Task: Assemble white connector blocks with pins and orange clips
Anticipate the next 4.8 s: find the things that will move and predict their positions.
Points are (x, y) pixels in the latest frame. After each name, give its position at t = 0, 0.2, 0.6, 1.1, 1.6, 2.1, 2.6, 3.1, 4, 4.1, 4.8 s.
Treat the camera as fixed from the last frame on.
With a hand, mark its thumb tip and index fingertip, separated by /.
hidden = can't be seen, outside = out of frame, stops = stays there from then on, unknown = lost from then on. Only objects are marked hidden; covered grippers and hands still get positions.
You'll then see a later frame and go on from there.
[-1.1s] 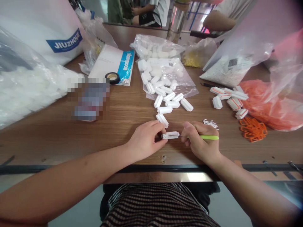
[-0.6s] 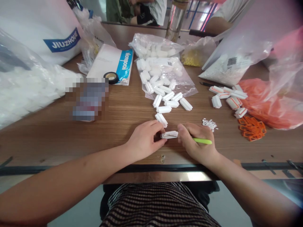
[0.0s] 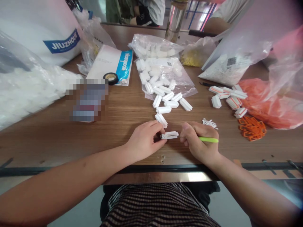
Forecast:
green-handled pick tool: (201, 139) (200, 138) (199, 137) (201, 140) (202, 139) (201, 138) (194, 144) (198, 137) (198, 137) (200, 137) (197, 137)
right hand: (183, 126)/(184, 142) (183, 126)/(184, 142) (183, 124)/(183, 140) (183, 127)/(183, 142) (184, 126)/(184, 141) (184, 126)/(184, 141) (178, 130)/(186, 145) (181, 124)/(184, 141) stops

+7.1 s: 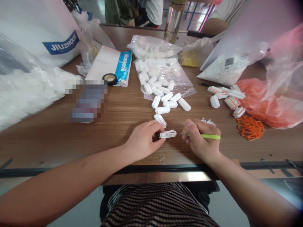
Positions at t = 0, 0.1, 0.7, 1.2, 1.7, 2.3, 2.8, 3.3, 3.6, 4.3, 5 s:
green-handled pick tool: (204, 136) (203, 136) (197, 137) (201, 136) (200, 135) (202, 136) (195, 138) (200, 137) (204, 134) stops
right hand: (187, 122)/(186, 139) (186, 122)/(185, 139) (180, 124)/(184, 140) (184, 122)/(185, 139) (183, 122)/(185, 140) (186, 122)/(186, 140) (180, 125)/(185, 141) (184, 123)/(185, 140) (187, 122)/(188, 139) stops

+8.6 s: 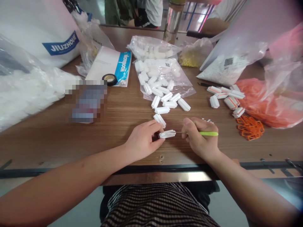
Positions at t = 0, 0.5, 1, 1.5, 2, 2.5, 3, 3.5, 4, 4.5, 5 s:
green-handled pick tool: (202, 134) (204, 132) (203, 132) (203, 132) (196, 135) (204, 131) (195, 134) (204, 131) (200, 131) (206, 132) (200, 131)
right hand: (185, 120)/(186, 137) (187, 119)/(188, 137) (186, 120)/(188, 138) (186, 120)/(187, 137) (180, 123)/(186, 139) (187, 119)/(189, 137) (179, 124)/(188, 139) (187, 119)/(189, 137) (183, 119)/(187, 137) (188, 119)/(190, 137) (185, 119)/(187, 137)

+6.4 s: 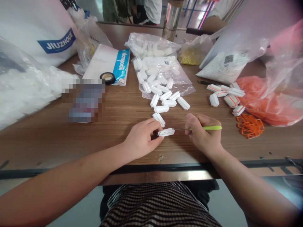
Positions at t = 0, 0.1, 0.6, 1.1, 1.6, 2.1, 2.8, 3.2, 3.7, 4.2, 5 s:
green-handled pick tool: (205, 128) (204, 127) (196, 131) (205, 129) (200, 130) (209, 129) (203, 128) (205, 128) (199, 132) (208, 127) (198, 130)
right hand: (188, 115)/(189, 133) (188, 115)/(188, 133) (180, 120)/(187, 136) (187, 117)/(189, 135) (183, 119)/(189, 136) (191, 116)/(193, 134) (185, 117)/(188, 136) (186, 116)/(188, 134) (181, 120)/(187, 136) (190, 116)/(193, 134) (182, 119)/(187, 135)

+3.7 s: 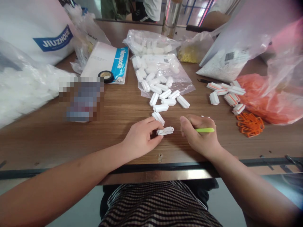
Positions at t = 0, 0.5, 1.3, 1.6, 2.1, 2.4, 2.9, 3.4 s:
green-handled pick tool: (198, 131) (208, 126) (197, 128) (198, 127) (200, 119) (216, 131) (206, 133) (198, 130)
right hand: (181, 119)/(187, 135) (189, 114)/(192, 133) (181, 117)/(186, 134) (181, 116)/(187, 134) (188, 120)/(189, 121) (195, 121)/(194, 133) (187, 121)/(185, 134) (179, 122)/(183, 135)

